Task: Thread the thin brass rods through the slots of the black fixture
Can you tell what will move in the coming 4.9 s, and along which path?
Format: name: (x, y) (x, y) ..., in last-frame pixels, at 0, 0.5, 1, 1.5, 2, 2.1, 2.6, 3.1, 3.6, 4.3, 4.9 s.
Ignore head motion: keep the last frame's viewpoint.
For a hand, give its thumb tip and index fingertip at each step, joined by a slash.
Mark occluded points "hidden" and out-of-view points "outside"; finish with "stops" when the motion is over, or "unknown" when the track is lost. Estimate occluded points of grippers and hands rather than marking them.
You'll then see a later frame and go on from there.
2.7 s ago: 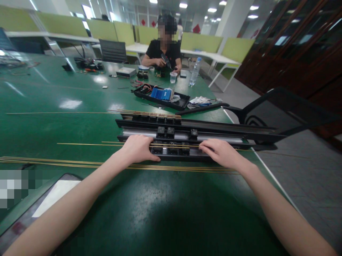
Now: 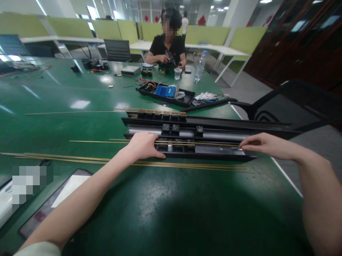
right hand: (242, 147)/(239, 150) (248, 147)/(244, 148) (222, 140)/(217, 139) (198, 144)/(196, 144) stops

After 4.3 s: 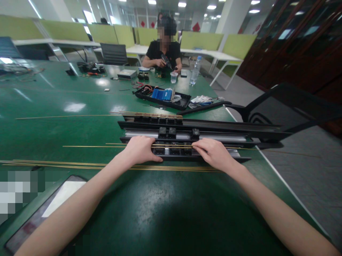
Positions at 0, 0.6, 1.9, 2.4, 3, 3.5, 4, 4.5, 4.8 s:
right hand: (196, 147)/(191, 147) (196, 147)/(192, 148) (197, 147)/(194, 148) (199, 148)/(194, 147) (200, 147)/(196, 148) (202, 148)/(198, 148) (204, 148)/(200, 149) (205, 148)/(202, 149) (207, 148)/(203, 150)

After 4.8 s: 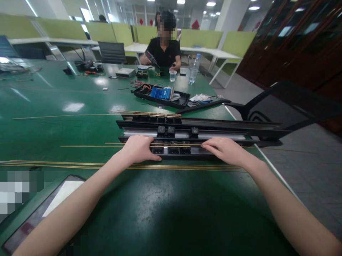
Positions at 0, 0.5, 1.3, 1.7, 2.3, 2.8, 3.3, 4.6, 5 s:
right hand: (205, 147)/(201, 148) (209, 146)/(206, 149) (217, 146)/(213, 148) (233, 145)/(230, 148) (203, 143)/(200, 143) (192, 145)/(191, 146) stops

